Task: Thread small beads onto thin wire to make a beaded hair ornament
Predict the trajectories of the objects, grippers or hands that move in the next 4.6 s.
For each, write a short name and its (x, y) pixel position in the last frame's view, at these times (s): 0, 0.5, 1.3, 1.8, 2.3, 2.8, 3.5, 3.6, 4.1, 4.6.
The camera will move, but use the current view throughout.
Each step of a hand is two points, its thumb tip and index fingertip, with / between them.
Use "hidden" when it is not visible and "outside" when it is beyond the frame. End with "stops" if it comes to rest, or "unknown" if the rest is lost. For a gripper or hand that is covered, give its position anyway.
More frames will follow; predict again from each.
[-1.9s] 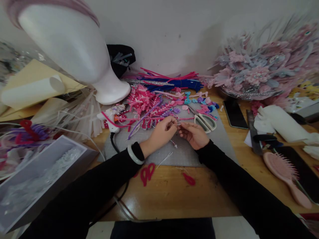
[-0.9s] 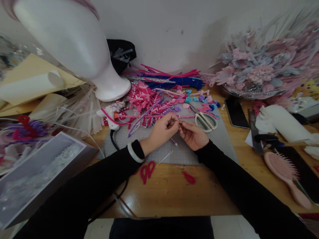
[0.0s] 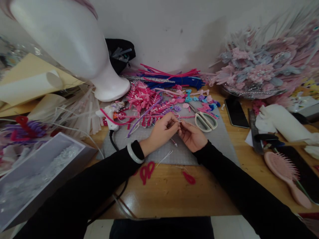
right hand: (180, 122)/(181, 121) (180, 122)/(181, 122) (180, 123)/(181, 123) (181, 122)/(182, 123) (180, 123)/(181, 124) (180, 123)/(181, 123) (181, 121)/(182, 124) (182, 121)/(183, 124) (183, 123)/(185, 125) (183, 124)/(188, 127)

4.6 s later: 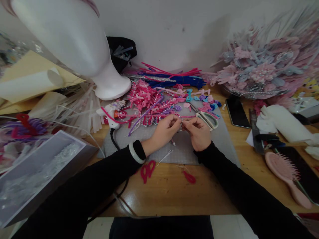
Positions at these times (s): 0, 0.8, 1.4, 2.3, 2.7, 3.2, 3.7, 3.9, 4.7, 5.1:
left hand: (181, 121)/(180, 125) (181, 122)/(181, 125) (183, 122)/(181, 126) (183, 125)/(181, 127) (182, 124)/(181, 126) (181, 123)/(180, 125) (183, 127)/(182, 124) stops
right hand: (184, 123)/(189, 126) (185, 123)/(189, 127) (186, 123)/(191, 126) (186, 124)/(192, 126) (187, 121)/(185, 119) (185, 122)/(184, 124) stops

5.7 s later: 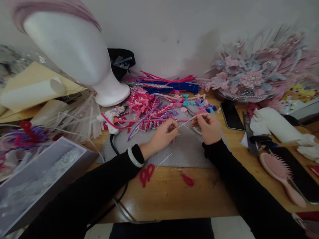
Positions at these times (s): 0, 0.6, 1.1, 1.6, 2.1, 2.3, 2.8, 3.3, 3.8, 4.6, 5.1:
thin white wire with small beads: (183, 124) (186, 125) (191, 130) (182, 129) (185, 131) (188, 131) (186, 123) (190, 131) (190, 137) (191, 136) (193, 134)
left hand: (178, 130)/(177, 130) (178, 133)/(181, 134) (187, 137)/(186, 145) (181, 128)/(180, 135) (184, 133)/(186, 143) (185, 138)/(188, 146) (190, 155)/(191, 164) (192, 143)/(190, 140) (191, 146)/(192, 151) (192, 149)/(193, 152) (192, 149)/(192, 151)
right hand: (197, 114)/(196, 119) (202, 112)/(200, 115) (200, 112)/(200, 117) (185, 121)/(184, 135) (192, 118)/(191, 121) (198, 114)/(196, 116) (197, 120)/(195, 124) (189, 122)/(190, 129) (196, 115)/(196, 123) (200, 113)/(202, 121) (204, 111)/(206, 120)

